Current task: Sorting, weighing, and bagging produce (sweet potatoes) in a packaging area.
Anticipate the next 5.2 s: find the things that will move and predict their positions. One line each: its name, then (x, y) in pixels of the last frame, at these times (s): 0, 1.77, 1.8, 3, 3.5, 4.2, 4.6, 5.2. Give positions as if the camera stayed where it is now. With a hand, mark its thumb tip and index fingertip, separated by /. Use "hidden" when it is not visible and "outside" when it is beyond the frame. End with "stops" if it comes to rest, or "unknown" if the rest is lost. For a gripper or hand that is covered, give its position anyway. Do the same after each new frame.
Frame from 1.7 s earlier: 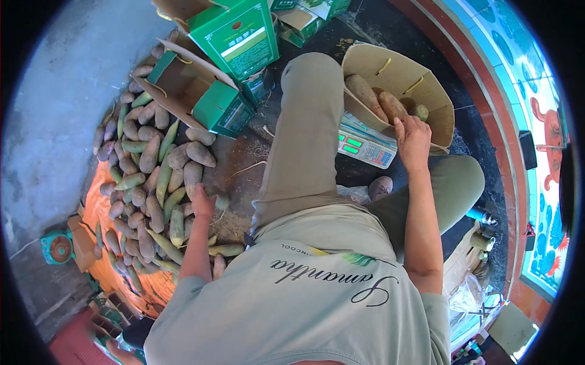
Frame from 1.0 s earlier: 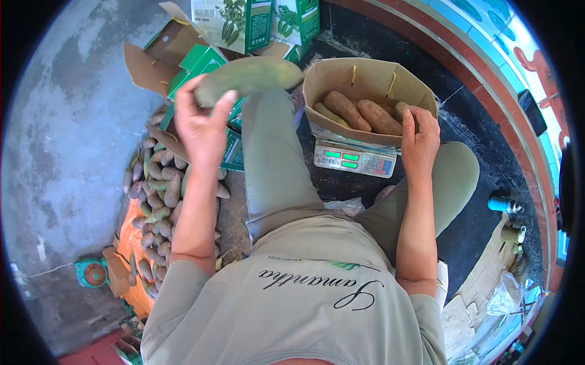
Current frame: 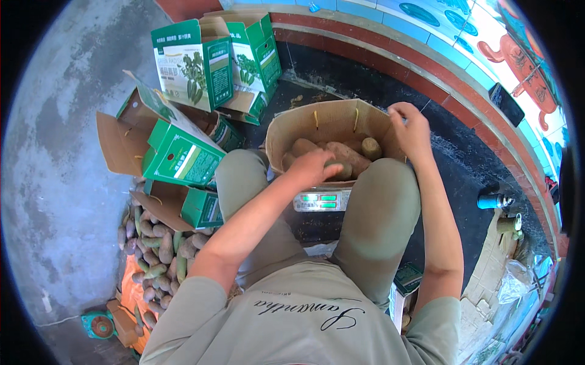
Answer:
long green radish: (335, 170) (439, 226) (439, 226) hidden hidden hidden hidden hidden
open carton with brown flaps and yellow handles: (335, 144) (455, 228) (457, 228) (453, 229) (453, 229) hidden hidden hidden
green produce carton: (166, 146) (166, 146) (166, 146) (166, 146) (160, 142) (129, 155) (318, 174) (345, 145)
left hand: (334, 172)/(331, 157) (361, 153)/(367, 148) (350, 150)/(356, 145) (161, 171)/(132, 170) (142, 152)/(138, 153) (91, 146)/(96, 124) (288, 123)/(288, 120) (300, 123)/(282, 118)
right hand: (394, 112)/(394, 110) (475, 260)/(477, 260) (477, 256)/(479, 255) (423, 212)/(426, 206) (424, 216)/(430, 213) (421, 98)/(422, 84) (458, 100)/(447, 95) (434, 117)/(421, 121)

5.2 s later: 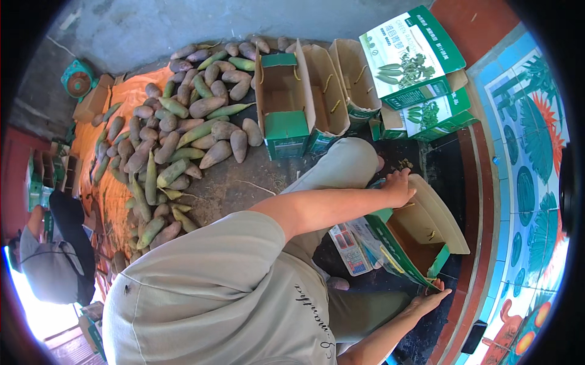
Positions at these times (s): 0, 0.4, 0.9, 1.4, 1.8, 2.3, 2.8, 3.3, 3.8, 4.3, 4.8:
tapered brown sweet potato: (239, 145) (239, 145) (239, 145) (239, 145) (239, 145) (239, 145) (240, 144) (239, 148) (238, 156) (258, 160) (427, 184)
left hand: (414, 193)/(409, 172) (417, 185)/(425, 155) (269, 141)/(269, 129) (276, 151)/(284, 135) (301, 143)/(308, 136) (287, 173)/(298, 163) (241, 149)/(243, 132) (240, 148)/(243, 135) (242, 162)/(242, 148) (260, 172)/(245, 148) (415, 196)/(422, 153)
right hand: (454, 291)/(444, 281) (453, 290)/(452, 287) (453, 314)/(449, 311) (443, 308)/(439, 307) (443, 304)/(439, 304) (443, 303)/(439, 302) (441, 307)/(438, 306) (441, 310)/(438, 310) (455, 302)/(457, 301) (415, 248)/(422, 237) (396, 252)/(401, 245)

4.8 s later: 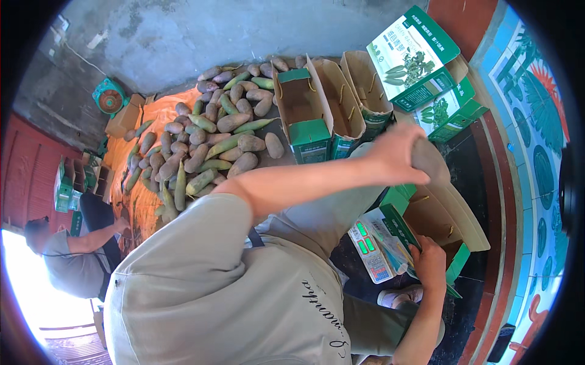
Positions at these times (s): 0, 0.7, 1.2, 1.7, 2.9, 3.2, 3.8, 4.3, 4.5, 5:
plump brown sweet potato: (251, 143) (251, 143) (251, 143) (251, 143) (251, 143) (251, 143) (255, 146) (254, 157) (255, 162) (272, 170)
left hand: (423, 180)/(425, 137) (417, 228)/(423, 220) (325, 142)/(327, 138) (240, 212)/(239, 210) (230, 190)/(228, 180) (252, 163)/(247, 146) (255, 158)/(248, 141) (257, 169)/(250, 153) (257, 177)/(252, 158) (278, 177)/(264, 170)
right hand: (414, 248)/(419, 240) (413, 245)/(419, 241) (418, 241)/(426, 240) (426, 243)/(435, 235) (478, 308)/(478, 315) (469, 321)/(467, 325) (457, 326)/(453, 332) (459, 314)/(458, 320) (465, 306)/(465, 313) (445, 270)/(457, 259)

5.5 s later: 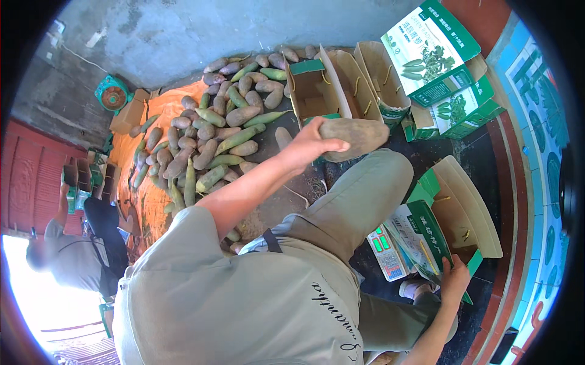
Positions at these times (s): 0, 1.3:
left hand: (348, 147)/(338, 127) (439, 218)/(442, 205)

